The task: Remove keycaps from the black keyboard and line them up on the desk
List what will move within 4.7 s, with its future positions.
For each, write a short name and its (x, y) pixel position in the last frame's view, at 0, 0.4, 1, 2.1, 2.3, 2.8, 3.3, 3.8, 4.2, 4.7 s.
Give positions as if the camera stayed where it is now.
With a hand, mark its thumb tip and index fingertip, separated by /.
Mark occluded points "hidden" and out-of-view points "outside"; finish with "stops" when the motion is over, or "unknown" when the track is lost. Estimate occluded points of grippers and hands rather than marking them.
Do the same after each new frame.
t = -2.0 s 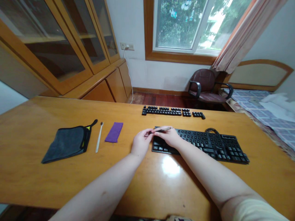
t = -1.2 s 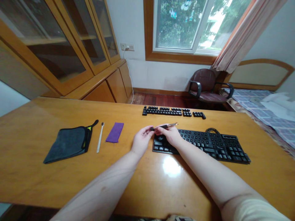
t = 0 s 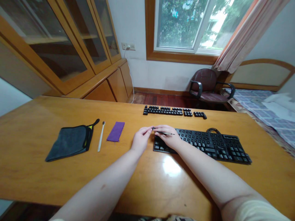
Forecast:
wire keycap puller: (165, 133) (164, 134) (169, 128) (168, 128) (169, 128) (169, 128) (168, 128) (169, 128) (174, 116) (172, 125)
black keycap: (153, 128) (151, 127) (150, 114) stops
left hand: (152, 130)/(153, 127) (151, 129)/(149, 127) (152, 114)/(152, 114) (151, 117)/(151, 116) (150, 116)/(150, 115) (149, 115)/(149, 114) (149, 115)/(149, 113) (149, 114)/(149, 112) (147, 113)/(150, 112) (161, 152)/(165, 143)
right hand: (156, 134)/(153, 131) (156, 135)/(152, 132) (161, 126)/(159, 124) (160, 127)/(158, 125) (160, 127)/(158, 125) (160, 127)/(158, 125) (160, 127)/(158, 125) (160, 127)/(158, 126) (172, 115)/(169, 117) (167, 127)/(168, 128)

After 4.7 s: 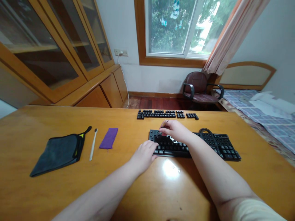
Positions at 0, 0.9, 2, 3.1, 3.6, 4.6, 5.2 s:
wire keycap puller: (165, 128) (154, 134) (158, 131) (158, 125) (163, 122) (167, 119) (167, 119)
black keyboard: (194, 145) (184, 147) stops
black keycap: hidden hidden (154, 141) (146, 137) (144, 133) (147, 123) (148, 122)
left hand: (156, 156)/(160, 146) (153, 156)/(153, 135) (154, 156)/(154, 135) (148, 139)/(150, 133) (145, 136)/(146, 131) (148, 125)/(147, 122) (148, 124)/(149, 122)
right hand: (160, 130)/(161, 132) (150, 137)/(151, 139) (154, 133)/(153, 137) (153, 126)/(152, 130) (159, 121)/(156, 125) (166, 117)/(162, 121) (166, 117)/(162, 121)

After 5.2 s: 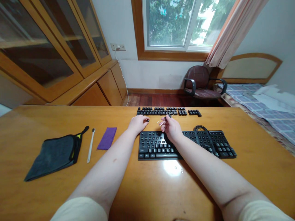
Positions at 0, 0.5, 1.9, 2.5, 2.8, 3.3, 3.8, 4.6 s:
left hand: (148, 122)/(149, 120) (147, 120)/(148, 118) (146, 117)/(146, 116) stops

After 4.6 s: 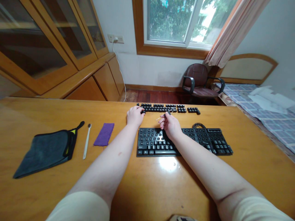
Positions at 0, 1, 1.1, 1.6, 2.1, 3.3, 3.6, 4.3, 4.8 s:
wire keycap puller: (168, 114) (168, 114) (168, 114) (168, 114) (168, 114) (168, 114) (170, 113) (158, 130) (158, 136)
left hand: (144, 113)/(144, 110) (144, 114)/(144, 110) (144, 114)/(144, 110) (144, 114)/(144, 111) (144, 114)/(145, 111) (142, 112)/(143, 109) (143, 122)/(148, 120) (159, 163)/(163, 144) (158, 162)/(163, 145)
right hand: (167, 112)/(161, 116) (167, 112)/(162, 116) (167, 112)/(162, 116) (167, 112)/(162, 116) (167, 112)/(162, 117) (166, 112)/(161, 117) (166, 111)/(164, 113) (152, 135)/(153, 137) (155, 144)/(153, 145)

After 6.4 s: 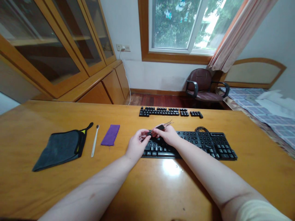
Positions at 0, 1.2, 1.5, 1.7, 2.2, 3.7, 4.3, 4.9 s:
wire keycap puller: (160, 128) (163, 132) (162, 128) (160, 134) (163, 118) hidden hidden hidden
black keycap: (150, 133) (148, 133) (150, 133) (151, 133) (155, 117) (152, 116) stops
right hand: (153, 130)/(151, 133) (157, 133)/(151, 135) (159, 129)/(153, 126) (153, 136)/(151, 131) (155, 119)/(156, 116) (152, 117)/(154, 115) stops

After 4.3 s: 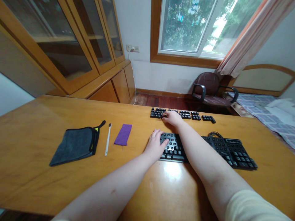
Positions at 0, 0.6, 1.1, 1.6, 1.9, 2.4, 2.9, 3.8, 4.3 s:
wire keycap puller: hidden hidden hidden hidden hidden (187, 105) (182, 134) (175, 136) (174, 139)
left hand: (167, 140)/(164, 133) (167, 140)/(164, 133) (167, 140)/(164, 133) (167, 140)/(164, 133) (167, 140)/(164, 133) (167, 140)/(164, 133) (177, 165)/(181, 152) (174, 171)/(181, 151) (174, 170)/(181, 152)
right hand: (163, 119)/(164, 117) (163, 118)/(163, 117) (162, 118)/(163, 116) (163, 118)/(163, 116) (162, 117)/(163, 116) (192, 97)/(179, 103) (179, 135)/(180, 137) (171, 140)/(172, 142) (171, 145)/(171, 146)

